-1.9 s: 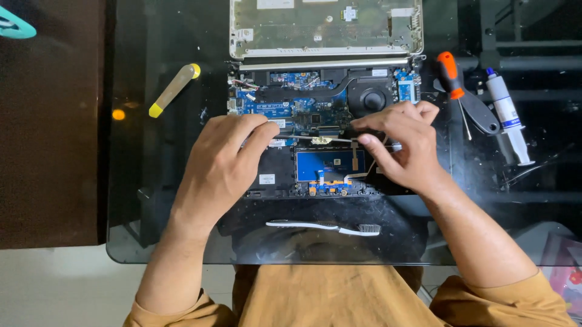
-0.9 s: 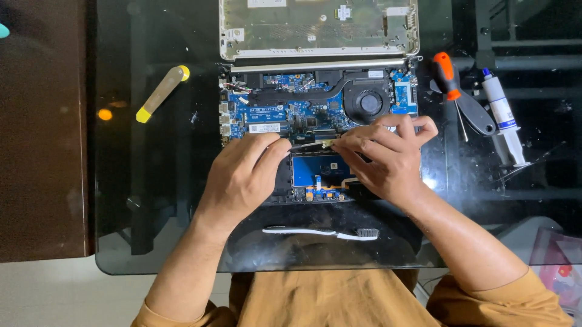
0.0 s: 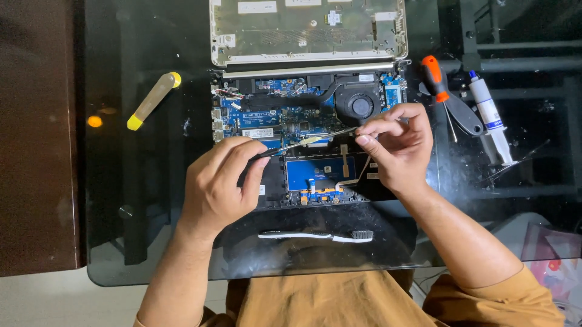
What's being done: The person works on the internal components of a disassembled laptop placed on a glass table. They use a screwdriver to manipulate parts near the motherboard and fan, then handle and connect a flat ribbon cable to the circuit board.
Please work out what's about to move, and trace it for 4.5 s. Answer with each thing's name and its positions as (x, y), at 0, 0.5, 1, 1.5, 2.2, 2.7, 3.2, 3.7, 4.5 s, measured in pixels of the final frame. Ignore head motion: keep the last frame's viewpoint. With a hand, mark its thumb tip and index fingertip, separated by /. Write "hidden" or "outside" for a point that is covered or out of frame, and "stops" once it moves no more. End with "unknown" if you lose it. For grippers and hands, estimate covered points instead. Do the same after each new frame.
screwdriver with yellow tape on its shaft: (293, 146) (292, 150) (288, 150) (258, 126) (291, 83) (296, 77) (298, 75) (304, 75) (305, 115)
left hand: (267, 160)/(268, 150) (267, 162)/(270, 153) (262, 159)/(269, 155) (238, 140)/(233, 130) (268, 63)/(275, 65) (274, 62)/(282, 57) (277, 62)/(286, 53) (281, 65)/(294, 54) (288, 116)/(287, 111)
right hand: (358, 135)/(389, 120) (356, 135)/(392, 115) (345, 143)/(379, 118) (334, 142)/(348, 112) (321, 153)/(328, 99) (322, 151)/(330, 99) (324, 151)/(330, 99) (324, 151)/(331, 99) (353, 125)/(364, 114)

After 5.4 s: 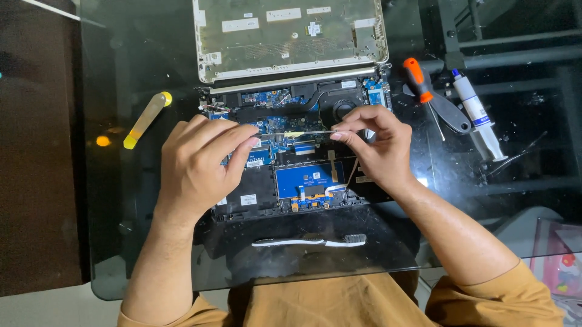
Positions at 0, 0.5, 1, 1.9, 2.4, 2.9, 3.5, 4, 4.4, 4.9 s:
screwdriver with yellow tape on its shaft: (275, 134) (271, 140) (258, 122) (283, 81) (286, 81) (292, 83) (292, 83) (297, 88) stops
left hand: (253, 135)/(256, 131) (253, 141)/(253, 136) (242, 124)/(241, 118) (265, 63)/(267, 64) (270, 65)/(271, 61) (274, 62)/(274, 62) (275, 64)/(278, 60) (273, 67)/(282, 65) (280, 46)/(263, 63) (302, 30)/(291, 60)
right hand: (332, 136)/(348, 122) (328, 140)/(341, 132) (319, 152)/(336, 111) (310, 149)/(313, 104) (310, 150)/(313, 104) (310, 149)/(314, 104) (310, 149)/(314, 104) (310, 150)/(314, 105) (310, 152)/(314, 106) (309, 150)/(312, 110)

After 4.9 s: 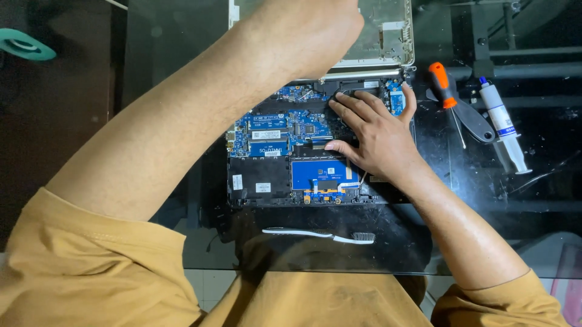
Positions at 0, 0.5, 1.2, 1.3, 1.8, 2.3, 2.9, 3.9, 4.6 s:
screwdriver with yellow tape on its shaft: (322, 80) (321, 82) (324, 76) (326, 77) (327, 77) (325, 72) (324, 75) (292, 65) (299, 133)
left hand: (328, 23)/(315, 52) (331, 22)/(321, 48) (329, 14)/(323, 36) (330, 16)/(323, 38) (331, 28)/(328, 41) (320, 25)/(315, 45) (322, 24)/(316, 39) (294, 63)/(261, 65) (285, 132)/(272, 144)
right hand: (324, 142)/(331, 103) (323, 144)/(331, 103) (323, 144)/(332, 103) (324, 143)/(332, 101) (323, 146)/(331, 100) (324, 146)/(331, 100) (323, 145)/(330, 100) (325, 147)/(330, 98) (330, 138)/(326, 128)

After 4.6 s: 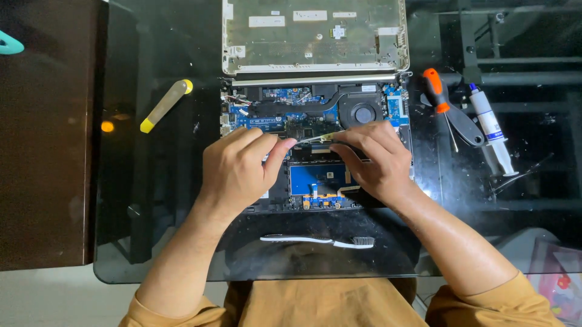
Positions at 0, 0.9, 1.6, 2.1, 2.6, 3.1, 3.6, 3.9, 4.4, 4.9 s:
screwdriver with yellow tape on its shaft: (305, 141) (312, 144) (311, 146) (310, 146) (297, 130) (307, 142) (302, 142) (302, 139) (267, 120) (278, 110)
left hand: (291, 141)/(276, 152) (298, 145)/(284, 166) (299, 145)/(284, 168) (298, 146)/(283, 167) (280, 134)/(265, 158) (285, 136)/(265, 169) (283, 139)/(274, 151) (281, 143)/(281, 138) (254, 124)/(247, 117) (249, 88)/(257, 97)
right hand: (335, 146)/(332, 136) (345, 146)/(338, 147) (343, 143)/(342, 137) (347, 139)/(338, 143) (364, 133)/(368, 133) (374, 128)/(402, 121) (365, 135)/(392, 125) (355, 141)/(383, 124) (344, 149)/(352, 120) (333, 165)/(332, 114)

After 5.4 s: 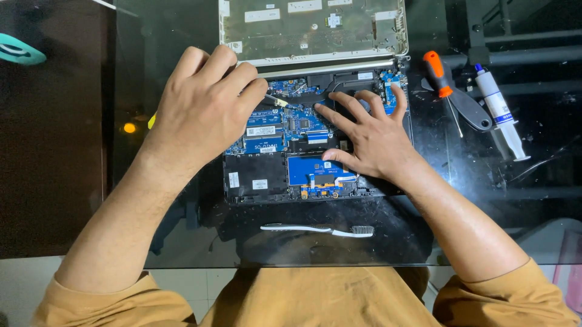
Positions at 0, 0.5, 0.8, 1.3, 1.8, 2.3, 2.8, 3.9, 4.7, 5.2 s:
screwdriver with yellow tape on its shaft: (271, 98) (272, 97) (275, 97) (274, 99) hidden hidden hidden (304, 110) (300, 97) (303, 97)
left hand: (248, 77)/(252, 79) (250, 79)/(255, 77) (252, 80)/(259, 78) (252, 80)/(260, 76) (283, 75)/(280, 79) (281, 83)/(283, 84) (285, 82)/(271, 83) (298, 73)/(287, 89) (297, 63)/(288, 78) (299, 57)/(287, 79)

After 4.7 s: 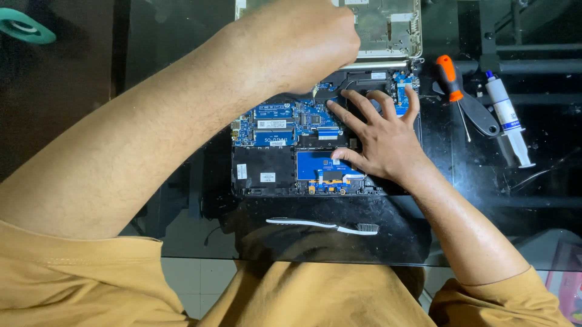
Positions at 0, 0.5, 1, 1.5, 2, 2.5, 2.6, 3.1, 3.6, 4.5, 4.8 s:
screwdriver with yellow tape on its shaft: (316, 88) (319, 89) (319, 92) (314, 94) (317, 97) (314, 95) (314, 95) (323, 69) stops
left hand: (315, 55)/(306, 69) (318, 49)/(304, 70) (324, 52)/(310, 68) (320, 55)/(310, 66) (322, 68)/(321, 66) (311, 69)/(311, 68) (315, 59)/(309, 67) (302, 51)/(297, 52) (303, 39)/(300, 44) stops

